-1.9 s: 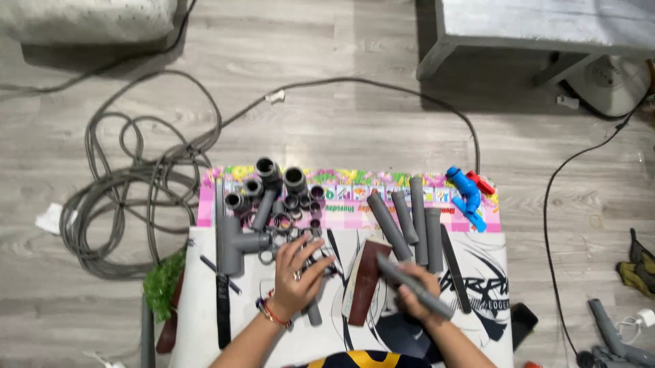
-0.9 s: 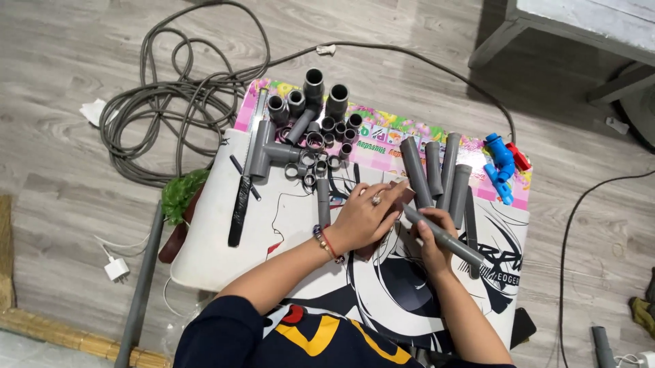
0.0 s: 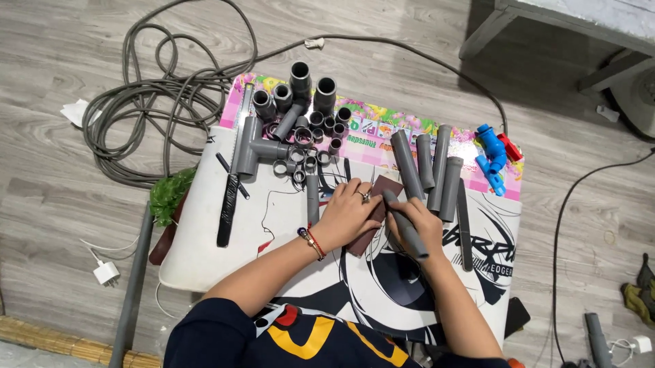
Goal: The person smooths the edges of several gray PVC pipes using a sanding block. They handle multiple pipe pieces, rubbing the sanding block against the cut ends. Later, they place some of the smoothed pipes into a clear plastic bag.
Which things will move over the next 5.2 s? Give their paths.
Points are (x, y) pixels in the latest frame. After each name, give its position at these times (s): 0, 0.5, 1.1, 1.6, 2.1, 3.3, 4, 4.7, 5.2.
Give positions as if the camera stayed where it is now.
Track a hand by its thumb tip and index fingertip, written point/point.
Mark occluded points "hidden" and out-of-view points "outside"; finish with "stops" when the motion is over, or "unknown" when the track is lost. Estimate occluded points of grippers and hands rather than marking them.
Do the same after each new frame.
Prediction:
long gray PVC pipe: (405, 225) (401, 234) (400, 234) (398, 225) (407, 234) (432, 221) (429, 216) (429, 215) (402, 231)
brown sanding block: (372, 216) (374, 216) (376, 215) (374, 215) (374, 215) (385, 193) (385, 193) (374, 211) (374, 214)
left hand: (378, 224)/(379, 197) (378, 224)/(377, 189) (377, 223)/(375, 186) (376, 224)/(376, 186) (376, 224)/(376, 186) (396, 225)/(390, 230) (398, 223)/(378, 235) (373, 196)/(385, 187) (377, 218)/(378, 186)
right hand: (389, 211)/(389, 206) (384, 221)/(384, 214) (381, 219)/(379, 213) (381, 209)/(380, 205) (388, 218)/(385, 217) (425, 213)/(410, 218) (418, 209)/(406, 222) (411, 205)/(416, 195) (386, 218)/(385, 210)

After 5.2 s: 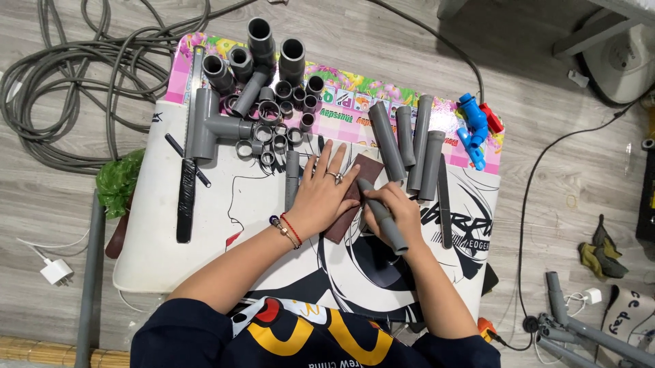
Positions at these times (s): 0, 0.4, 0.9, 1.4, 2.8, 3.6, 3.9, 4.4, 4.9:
long gray PVC pipe: (383, 217) (382, 215) (379, 214) (378, 210) (370, 224) (381, 214) (412, 209) (405, 212) (480, 203)
left hand: (355, 203)/(356, 167) (355, 203)/(357, 167) (357, 204)/(357, 169) (355, 204)/(357, 169) (351, 204)/(355, 169) (356, 203)/(355, 166) (373, 210)/(381, 176) (379, 224)/(389, 206) (346, 172)/(377, 172)
right hand: (366, 203)/(364, 195) (363, 208)/(364, 195) (362, 202)/(362, 191) (363, 198)/(365, 189) (360, 210)/(359, 208) (365, 192)/(364, 190) (407, 212)/(394, 195) (412, 208)/(388, 205) (465, 188)/(465, 179)

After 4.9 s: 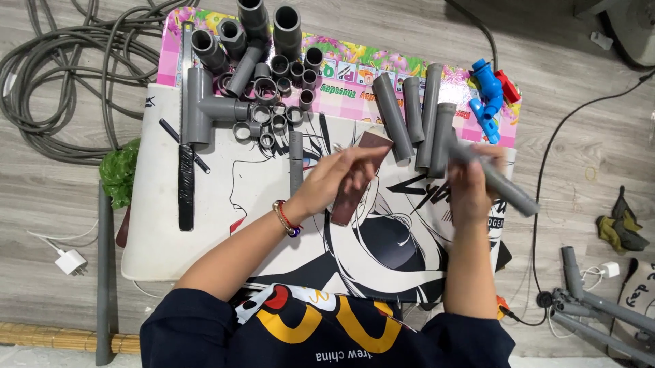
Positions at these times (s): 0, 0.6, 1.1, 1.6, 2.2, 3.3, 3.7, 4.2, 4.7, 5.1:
long gray PVC pipe: (493, 179) (451, 150) stops
clear plastic bag: hidden hidden (171, 327) (171, 327) (171, 327) (171, 327) (195, 320) (30, 336) outside (98, 241)
left hand: (348, 150)/(382, 149) (334, 134)/(325, 129) (391, 95)/(428, 36) (226, 32)/(217, 33) (239, 101)/(217, 102) (44, 265)/(33, 273) (158, 302)/(162, 294) outside/(13, 309) outside (66, 192)/(58, 188)
right hand: (478, 163)/(478, 153) (514, 143)/(481, 153) (408, 73)/(384, 58) (596, 49)/(590, 36) (362, 88)/(348, 84) (246, 153)/(245, 146) (228, 146)/(229, 137) (238, 156)/(238, 147) outside/(208, 282) (161, 334)/(141, 316)

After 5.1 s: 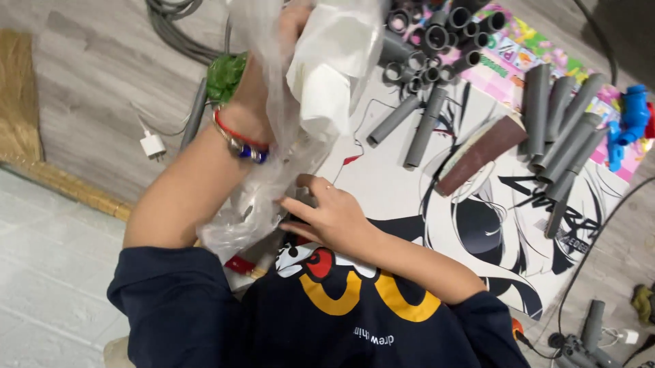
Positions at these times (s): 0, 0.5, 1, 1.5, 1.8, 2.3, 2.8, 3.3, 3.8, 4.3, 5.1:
clear plastic bag: (302, 112) (392, 198) (401, 176) (406, 197) (412, 197) (419, 200) (406, 200) (410, 203) (399, 199) (393, 205) (408, 220)
pair of short gray pipe pieces: hidden (487, 37) (487, 37) (487, 37) (480, 38) (541, 43) (464, 189) hidden hidden hidden hidden
bunch of short gray pipe pieces: hidden hidden hidden hidden hidden (459, 31) (459, 31) (459, 31) (457, 45) hidden hidden
left hand: (297, 55)/(285, 50) (329, 132)/(317, 102) (361, 211)/(342, 159) (374, 230)/(374, 227) (371, 236)/(372, 232) (364, 241)/(369, 238) (355, 241)/(356, 244) (356, 246)/(353, 248) (355, 244)/(352, 248) (351, 246)/(359, 247) (384, 265)/(380, 260)
right hand: (286, 224)/(281, 201) (481, 212)/(478, 200) (524, 211)/(510, 185) (477, 48)/(488, 32) (465, 59)/(479, 60) (525, 69)/(518, 62) (462, 191)/(452, 185) (472, 50)/(470, 32) (456, 58)/(458, 42) (407, 211)/(387, 199) (435, 100)/(429, 88)

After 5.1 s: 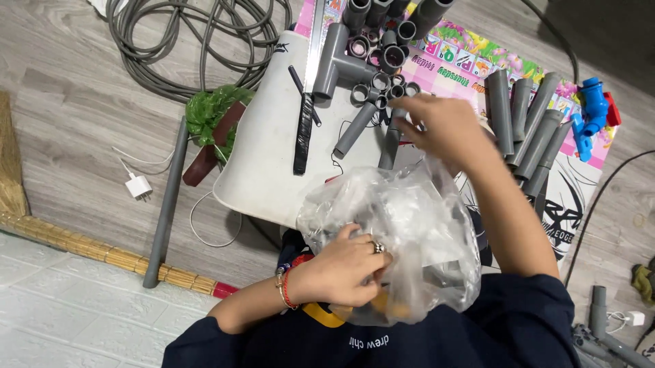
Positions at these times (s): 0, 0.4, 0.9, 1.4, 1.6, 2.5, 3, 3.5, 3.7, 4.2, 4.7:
clear plastic bag: (394, 235) (393, 235) (391, 230) (396, 227) (390, 224) (386, 220) (387, 223) (375, 217) (375, 215) (379, 218) (382, 222)
small gray pipe rings: (396, 92) (395, 93) (398, 93) (408, 96) (404, 115) (385, 226) hidden hidden hidden hidden hidden
left hand: (377, 283)/(373, 278) (373, 284)/(372, 279) (345, 268)/(350, 274) (328, 270)/(321, 270) (331, 272)/(325, 271) (337, 270)/(330, 269) (336, 268)/(329, 268) (339, 264)/(329, 268) (339, 264)/(328, 268) (337, 263)/(326, 266) (390, 292)/(397, 241)
right hand: (405, 118)/(398, 107) (391, 113)/(402, 75) (389, 104)/(396, 81) (405, 119)/(401, 85) (425, 171)/(426, 155) (396, 241)/(380, 221) (436, 55)/(446, 39) (361, 229)/(360, 230) (341, 237)/(337, 227) (354, 228)/(355, 222) (439, 80)/(445, 58)

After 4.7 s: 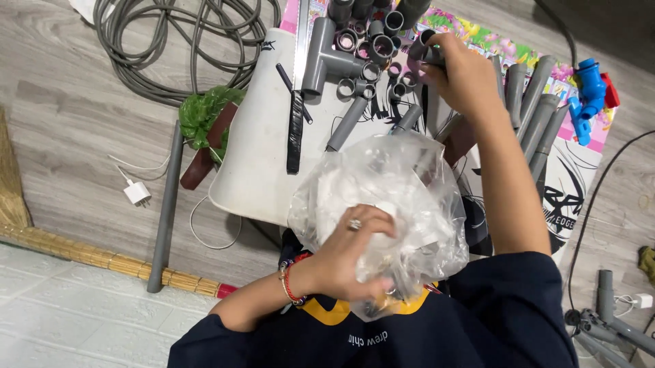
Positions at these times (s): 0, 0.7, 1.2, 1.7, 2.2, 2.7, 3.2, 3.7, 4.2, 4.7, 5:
brown sanding block: (458, 139) (458, 139) (458, 139) (458, 139) (458, 139) (458, 139) (458, 139) (458, 139) (458, 139) (458, 139) (457, 153)
clear plastic bag: (377, 217) (374, 220) (54, 217) (180, 206) (189, 196) stops
short gray pipe with elbow: (435, 56) (441, 78) (441, 87) stops
left hand: (387, 287)/(393, 236) (364, 258)/(386, 254) (81, 229)/(72, 217) (203, 212)/(203, 210) (202, 100)/(203, 79) outside (422, 48)/(420, 38) (449, 62)/(449, 42) (482, 148)/(489, 124) (474, 153)/(473, 142) (481, 148)/(486, 121)
right hand: (431, 68)/(436, 45) (436, 64)/(432, 52) (467, 23)/(456, 35) unknown

